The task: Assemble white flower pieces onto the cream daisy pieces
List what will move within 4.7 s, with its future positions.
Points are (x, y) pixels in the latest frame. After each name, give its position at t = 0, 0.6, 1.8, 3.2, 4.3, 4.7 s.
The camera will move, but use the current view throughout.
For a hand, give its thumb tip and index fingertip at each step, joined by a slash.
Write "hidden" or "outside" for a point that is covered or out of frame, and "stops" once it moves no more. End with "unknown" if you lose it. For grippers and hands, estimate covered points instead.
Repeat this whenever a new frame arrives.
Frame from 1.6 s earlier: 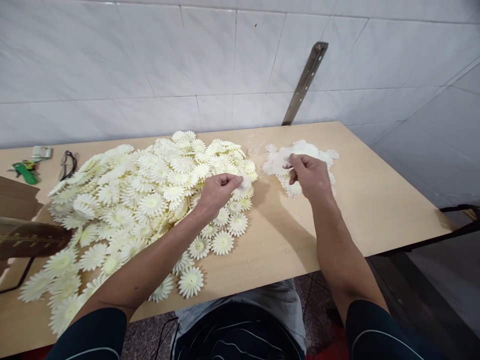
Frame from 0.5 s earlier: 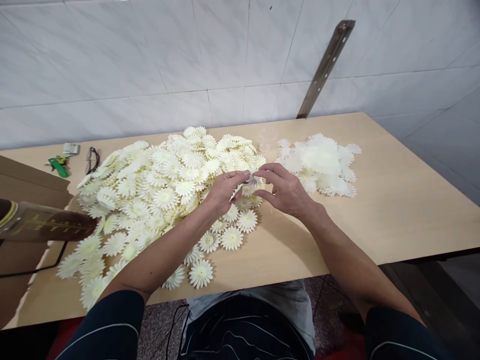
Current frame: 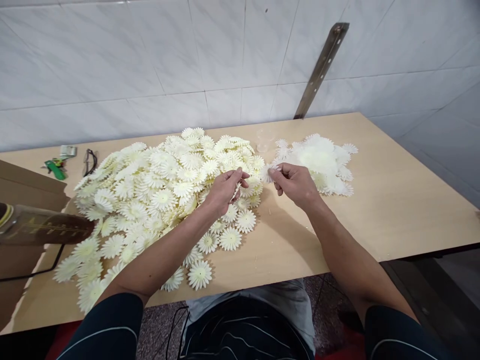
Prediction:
small stack of white flower pieces: (245, 181) (250, 182) stops
left hand: (247, 166)/(248, 178) (248, 186)/(248, 171) (256, 177)/(252, 186) (240, 175)/(241, 173) (254, 183)/(248, 180) (251, 187)/(250, 183)
right hand: (265, 168)/(273, 180) (332, 143)/(336, 144) (248, 179)/(267, 192) (259, 177)/(268, 188) (251, 180)/(255, 186) (247, 182)/(257, 193)

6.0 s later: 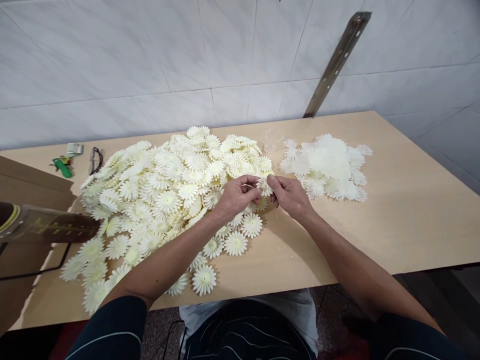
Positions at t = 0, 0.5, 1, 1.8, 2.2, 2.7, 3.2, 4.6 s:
left hand: (270, 189)/(261, 182) (261, 181)/(256, 182) (255, 185)/(255, 184) (259, 183)/(254, 183) (260, 186)/(259, 184) (264, 174)/(259, 184) (258, 185)/(255, 184) (264, 183)/(261, 187)
right hand: (264, 174)/(273, 197) (259, 190)/(260, 180) (274, 169)/(274, 184) (316, 155)/(318, 147) (255, 184)/(271, 195) (266, 175)/(281, 194) (266, 173)/(274, 186) (267, 176)/(275, 185)

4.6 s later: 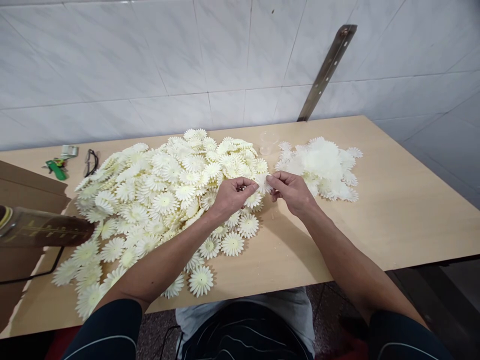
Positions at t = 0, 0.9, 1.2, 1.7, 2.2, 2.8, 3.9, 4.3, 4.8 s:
small stack of white flower pieces: (259, 186) (256, 185) (259, 188) (258, 189) (258, 188) (256, 187) (253, 180) (251, 179) (258, 188)
thin white flower piece: hidden hidden hidden hidden hidden hidden (262, 182) (276, 171) (332, 159)
left hand: (260, 184)/(257, 189) (257, 186)/(253, 178) (260, 187)/(254, 184) (258, 181)/(253, 186) (260, 179)/(256, 186) (261, 176)/(255, 187) (252, 170)/(242, 181) (253, 173)/(245, 183) (262, 181)/(251, 189)
right hand: (262, 177)/(270, 186) (288, 162)/(289, 168) (337, 152)/(337, 150) (269, 173)/(271, 177) (256, 179)/(274, 196) (252, 185)/(271, 196) (266, 184)/(266, 186) (276, 169)/(281, 177) (334, 162)/(339, 155)

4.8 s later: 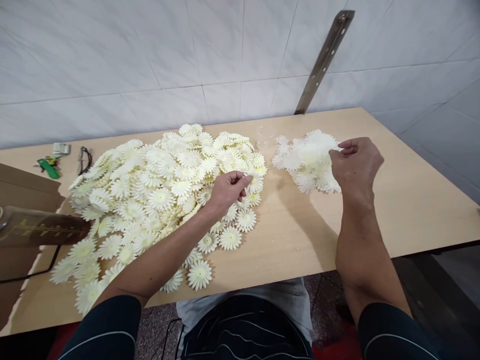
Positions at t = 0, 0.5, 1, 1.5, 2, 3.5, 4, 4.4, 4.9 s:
left hand: (258, 175)/(248, 183) (259, 178)/(251, 181) (256, 178)/(251, 182) (253, 177)/(251, 184) (253, 169)/(251, 179) (247, 166)/(239, 175) (244, 175)/(247, 167) (238, 175)/(251, 170) (251, 174)/(251, 186)
right hand: (331, 155)/(336, 148) (264, 171)/(264, 177) (250, 178)/(271, 190) (247, 180)/(266, 190) (253, 172)/(271, 189) (261, 173)/(261, 182) (263, 172)/(266, 178) (265, 168)/(273, 184) (260, 173)/(267, 190)

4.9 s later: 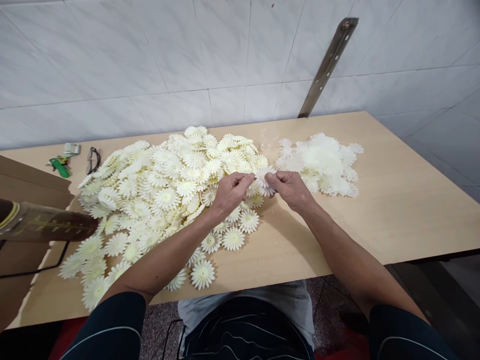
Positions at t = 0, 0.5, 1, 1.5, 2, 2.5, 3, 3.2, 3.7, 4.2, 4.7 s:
small stack of white flower pieces: (262, 181) (252, 177) (253, 179) (257, 183) (257, 184) (257, 183) (259, 183) (256, 180) (251, 179) (254, 181) (255, 183)
thin white flower piece: hidden (268, 185) (278, 174) (334, 152) hidden hidden hidden hidden hidden hidden hidden
thin white flower piece: hidden hidden hidden hidden hidden hidden hidden hidden (262, 180) (318, 153) (356, 150)
left hand: (254, 176)/(255, 187) (248, 170)/(245, 175) (252, 168)/(246, 179) (255, 173)/(250, 181) (256, 174)/(250, 181) (253, 175)/(252, 180) (255, 178)/(256, 180) (247, 173)/(252, 173) (246, 175)/(243, 165) (257, 170)/(247, 177) (259, 173)/(248, 178)
right hand: (264, 175)/(271, 192) (265, 181)/(271, 188) (277, 169)/(283, 184) (334, 153)/(343, 150) unknown

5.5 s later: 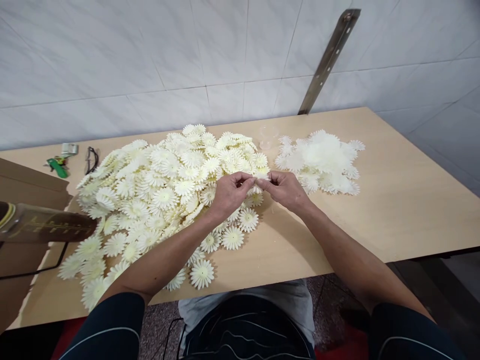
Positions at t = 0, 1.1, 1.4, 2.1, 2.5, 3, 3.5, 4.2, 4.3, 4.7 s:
small stack of white flower pieces: (258, 184) (258, 184) (251, 177) (253, 179) (257, 181) (256, 181) (258, 182) (257, 181) (258, 182) (262, 188)
thin white flower piece: hidden hidden (263, 178) (286, 162) hidden hidden hidden hidden hidden hidden
left hand: (256, 178)/(255, 182) (261, 171)/(248, 180) (251, 163)/(240, 173) (256, 173)/(244, 172) (258, 174)/(250, 177) (255, 178)/(254, 181) (257, 175)/(253, 182) (261, 172)/(249, 186) (262, 172)/(250, 187) (266, 179)/(254, 184)
right hand: (253, 179)/(271, 190) (256, 185)/(268, 194) (266, 178)/(273, 189) (291, 157)/(293, 165) (311, 146)/(309, 149) (251, 179)/(268, 192) (251, 179)/(267, 192) (251, 182)/(266, 194) (251, 183)/(267, 195) (259, 182)/(271, 196)

